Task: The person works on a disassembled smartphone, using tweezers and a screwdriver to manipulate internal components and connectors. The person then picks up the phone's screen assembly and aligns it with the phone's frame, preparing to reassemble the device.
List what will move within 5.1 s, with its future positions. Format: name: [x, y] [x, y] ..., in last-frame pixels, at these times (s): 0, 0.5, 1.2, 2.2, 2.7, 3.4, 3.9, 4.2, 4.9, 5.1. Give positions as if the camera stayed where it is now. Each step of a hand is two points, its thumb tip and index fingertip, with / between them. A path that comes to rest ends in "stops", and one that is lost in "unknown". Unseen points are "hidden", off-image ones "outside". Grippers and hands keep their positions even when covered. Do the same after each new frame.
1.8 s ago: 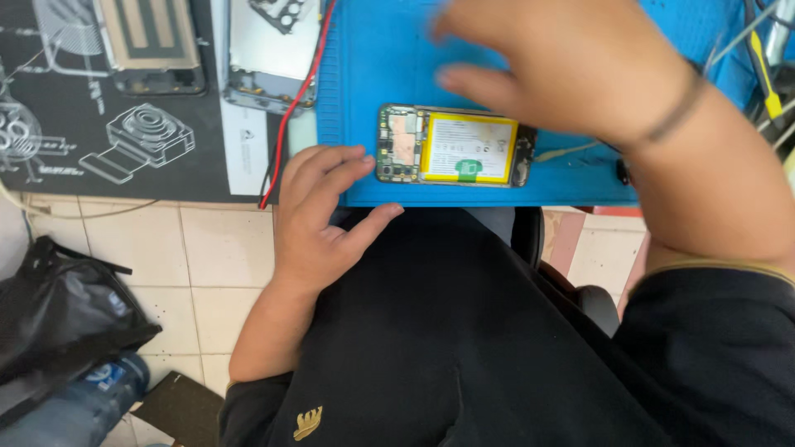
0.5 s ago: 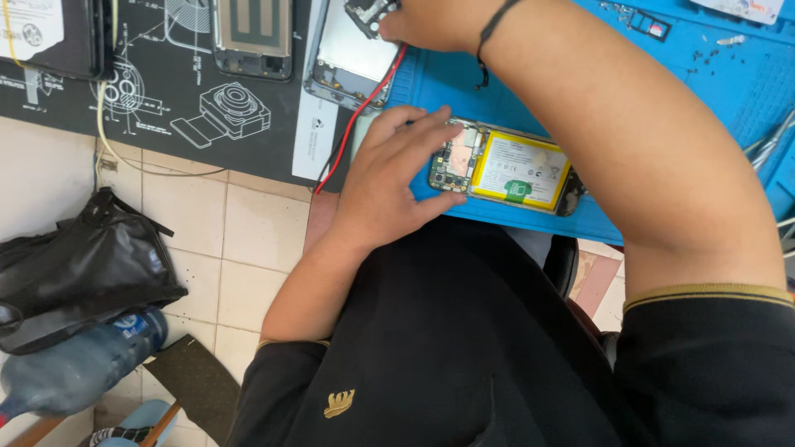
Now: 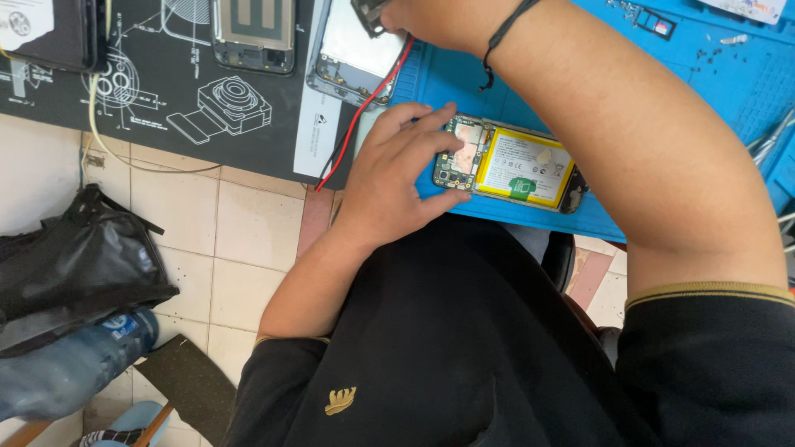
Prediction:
black motherboard cover with foil flap: hidden [493, 76] [613, 103] [534, 170] stops
left hand: [462, 196]/[454, 148] [466, 197]/[433, 147] [456, 208]/[446, 125] [457, 116]/[431, 53] [461, 119]/[442, 57] [463, 122]/[451, 68] [461, 124]/[452, 68] [460, 123]/[447, 73] [462, 124]/[452, 70] [460, 125]/[453, 70]

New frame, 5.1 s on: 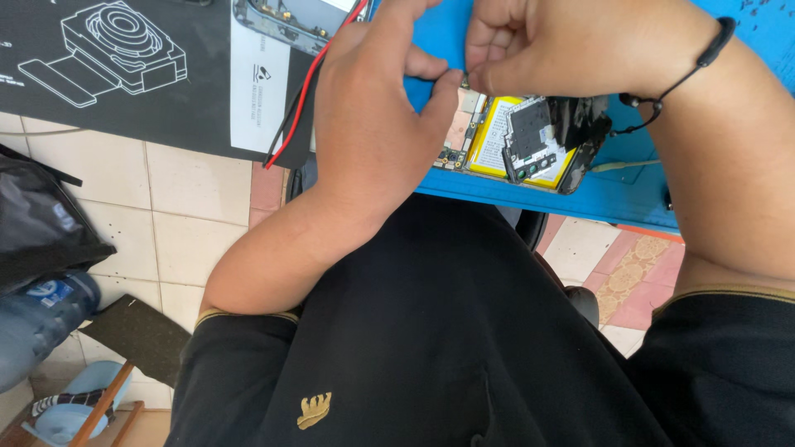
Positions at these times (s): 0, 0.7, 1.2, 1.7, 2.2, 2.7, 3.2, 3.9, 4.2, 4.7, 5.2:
left hand: [443, 74]/outside [445, 72]/outside [436, 78]/outside [436, 76]/outside [443, 70]/[435, 2] [449, 74]/[441, 30] [439, 71]/[429, 12] [440, 70]/[428, 21] [433, 69]/[428, 21] [431, 70]/[428, 27] [440, 69]/[431, 26]
right hand: [481, 78]/[481, 67] [469, 81]/[474, 68] [467, 81]/[476, 68] [465, 83]/[480, 68] [464, 83]/[477, 69] [465, 84]/[481, 72] [475, 92]/[462, 82] [473, 90]/[463, 80] [471, 87]/[463, 79] [470, 86]/[462, 77] [476, 84]/[468, 64]

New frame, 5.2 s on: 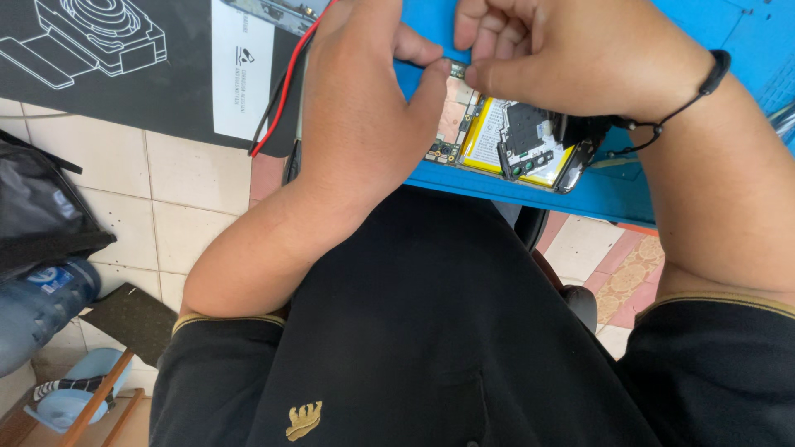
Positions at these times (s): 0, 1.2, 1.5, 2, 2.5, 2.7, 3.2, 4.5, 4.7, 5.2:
left hand: [437, 57]/[427, 10] [441, 65]/[435, 4] [440, 68]/outside [437, 66]/outside [433, 57]/[422, 13] [431, 60]/[423, 14] [429, 52]/outside [444, 85]/outside [450, 91]/[450, 3] [459, 91]/[457, 11]
right hand: [475, 74]/[468, 52] [472, 77]/[469, 62] [470, 80]/[473, 64] [472, 72]/[472, 60] [489, 45]/[476, 25] [522, 40]/[511, 20] [522, 151]/[521, 78] [489, 161]/[477, 98] [490, 162]/[483, 103] [495, 159]/[485, 108]

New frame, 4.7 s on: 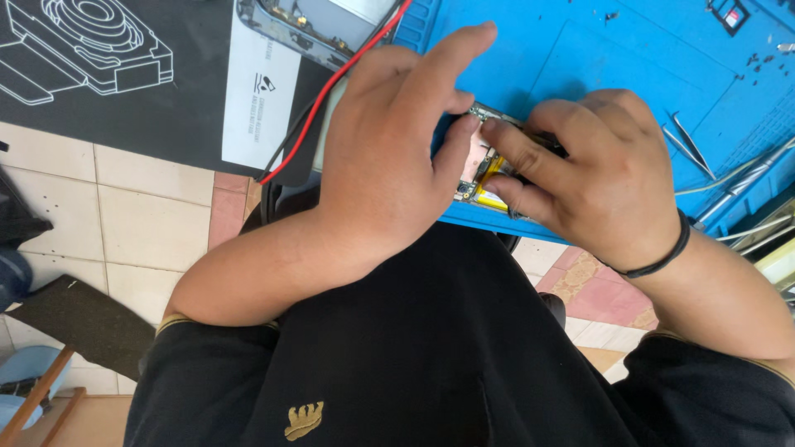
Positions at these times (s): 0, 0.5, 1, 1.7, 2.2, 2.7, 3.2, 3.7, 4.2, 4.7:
opened smartphone with yellow-edged battery: [507, 170] [509, 174] [507, 169] [511, 170] [508, 171] [505, 164] [504, 163] [504, 162] [506, 158] [499, 149]
black motherboard cover with foil flap: [537, 151] [537, 151] [537, 151] [537, 151] [537, 151] [537, 151] [537, 151] [537, 151] [541, 164] [483, 152]
left hand: [460, 118]/[478, 41] [470, 120]/[485, 49] [470, 121]/[480, 43] [470, 119]/[481, 41] [469, 120]/[480, 38] [454, 127]/[471, 46] [452, 128]/[475, 55] [454, 127]/[474, 54] [450, 148]/[458, 71] [437, 197]/[423, 112]
right hand: [489, 186]/[488, 130] [494, 183]/[490, 134] [513, 148]/[520, 115] [498, 115]/[511, 100] [497, 115]/[511, 101] [513, 124]/[510, 102] [506, 130]/[497, 110] [498, 127]/[498, 94] [533, 195]/[537, 119] [498, 129]/[495, 108]

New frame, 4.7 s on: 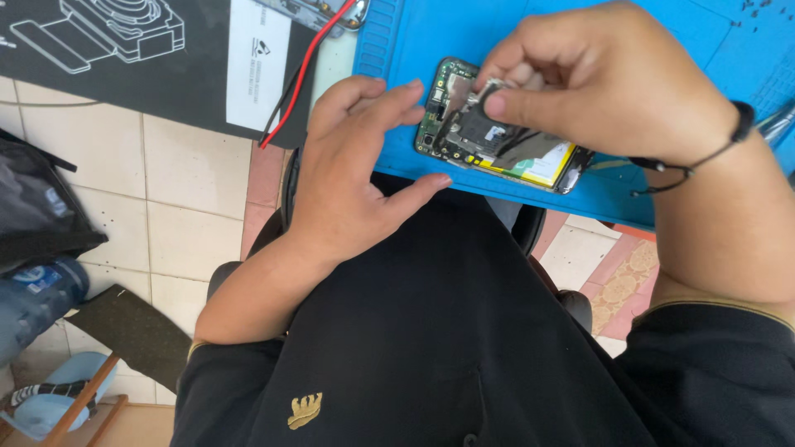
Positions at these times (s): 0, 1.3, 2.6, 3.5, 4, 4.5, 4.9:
black motherboard cover with foil flap: [478, 124] [452, 113] stops
left hand: [441, 179]/[418, 88] [437, 164]/[421, 106] [444, 166]/[426, 101] [415, 160]/[403, 97] [414, 168]/[389, 85] [434, 168]/[410, 89] [441, 175]/[419, 98]
right hand: [497, 107]/[493, 88] [453, 95]/[471, 76] [470, 101]/[482, 64] [460, 121]/[475, 68] [476, 115]/[490, 55] [565, 48]/[581, 31] [589, 57]/[601, 28]

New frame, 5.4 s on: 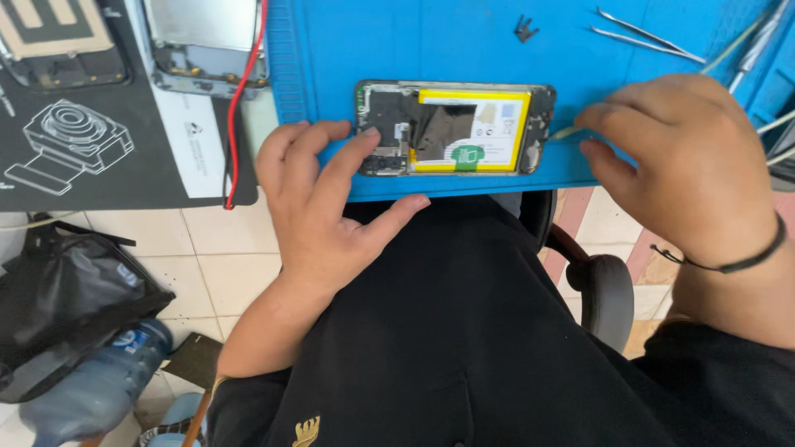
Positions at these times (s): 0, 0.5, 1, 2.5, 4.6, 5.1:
white charging cable: [568, 132] [553, 134] [551, 134] [554, 120] [579, 119] [579, 119]
left hand: [418, 197]/[369, 138] [396, 197]/[344, 115] [385, 177]/[331, 78] [406, 180]/[347, 66] [247, 91]/[144, 44] [218, 43]/outside
right hand: [588, 149]/[587, 123] [567, 132]/[568, 135] [558, 136]/[561, 135] [563, 116]/[561, 108] unknown

